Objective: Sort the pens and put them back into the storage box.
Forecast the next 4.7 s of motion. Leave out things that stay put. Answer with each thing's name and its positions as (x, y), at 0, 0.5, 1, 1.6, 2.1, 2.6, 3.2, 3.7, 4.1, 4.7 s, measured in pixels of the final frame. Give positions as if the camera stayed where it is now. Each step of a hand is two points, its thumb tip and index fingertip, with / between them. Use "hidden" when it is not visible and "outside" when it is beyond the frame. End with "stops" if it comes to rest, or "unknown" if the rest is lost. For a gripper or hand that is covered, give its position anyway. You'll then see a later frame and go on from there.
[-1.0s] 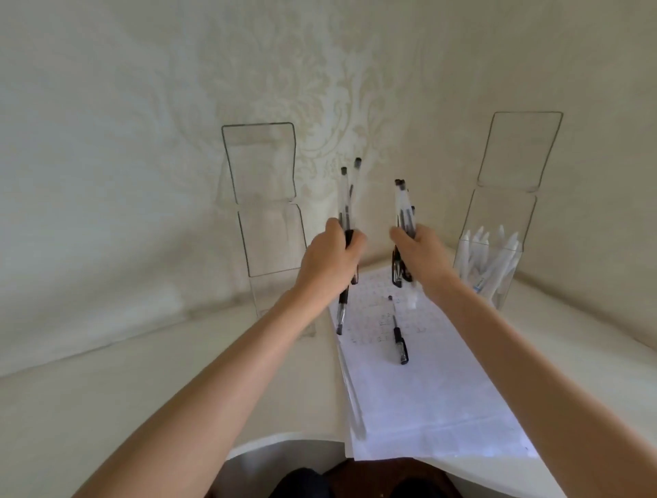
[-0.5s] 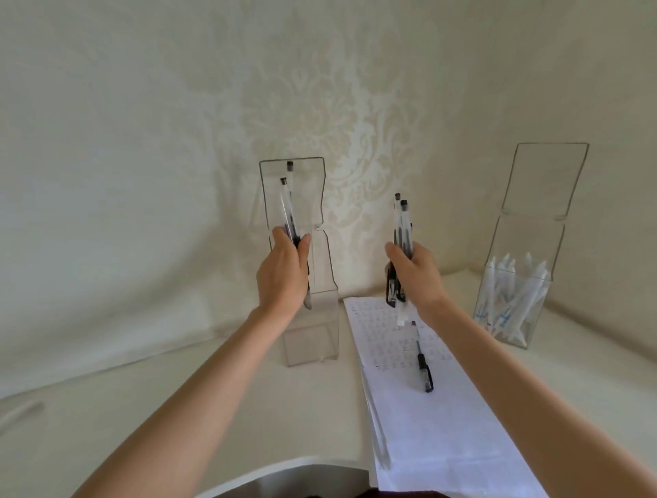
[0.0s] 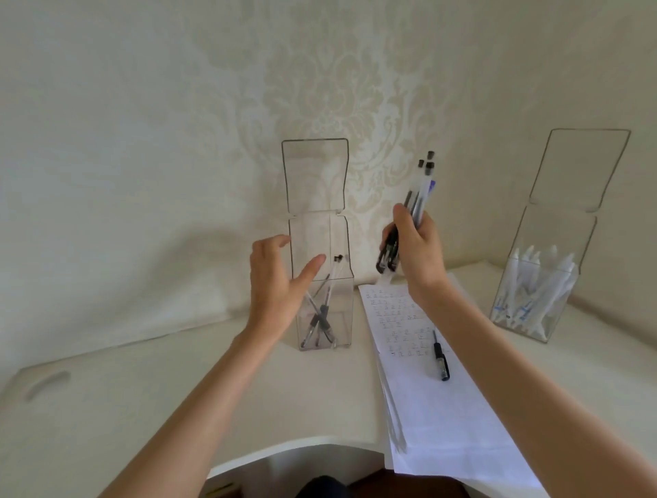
bunch of black and blue pens: (408, 214) (332, 225) (329, 299) (329, 299) hidden hidden hidden hidden hidden hidden
single black pen: (439, 355) (439, 355) (439, 355) (415, 341) (331, 252) hidden hidden hidden hidden hidden
left hand: (322, 259)/(289, 237) (328, 317)/(290, 266) (328, 317)/(292, 269) (337, 319)/(293, 272) (327, 321)/(294, 274) (311, 223)/(288, 191) (330, 321)/(305, 276) (331, 289)/(299, 257) (494, 302)/(470, 264) (548, 285)/(511, 245)
right hand: (395, 207)/(393, 223) (320, 226)/(321, 220) (381, 256)/(371, 246) (410, 317)/(415, 322) (335, 219)/(341, 229) (361, 142)/(348, 156) (354, 241)/(352, 216) (388, 281)/(390, 259) (590, 289)/(575, 274) (652, 164)/(603, 167)

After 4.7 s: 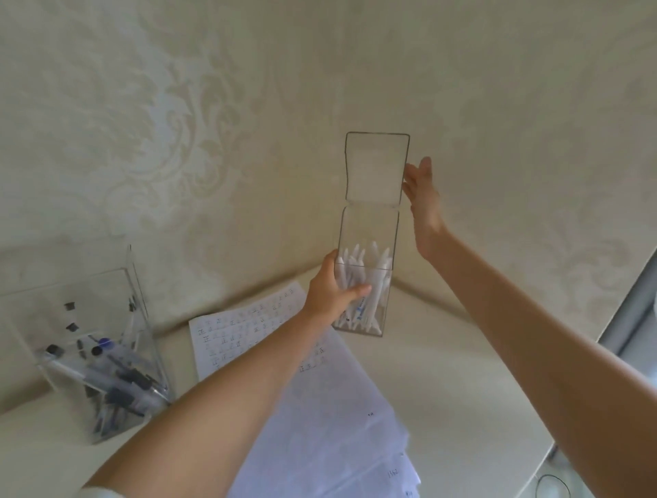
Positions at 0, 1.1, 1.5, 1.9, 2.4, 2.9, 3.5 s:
clear lidded box for dark pens: (87, 354) (87, 354) (87, 354) (87, 354) (271, 281) (392, 275) (382, 248)
clear lidded box of white pens: (365, 270) (349, 237) (346, 243) (346, 243) (346, 243) (347, 239) (340, 238)
left hand: (371, 283)/(339, 248) (309, 316)/(305, 302) (243, 384)/(243, 381) (110, 395)/(54, 371) (264, 303)/(244, 261) (365, 292)/(345, 260) (347, 288)/(337, 252)
right hand: (426, 163)/(397, 166) (341, 241)/(372, 229) (305, 292)/(317, 276) (113, 360)/(145, 305) (271, 292)/(295, 260) (394, 282)/(422, 257) (375, 259)/(409, 246)

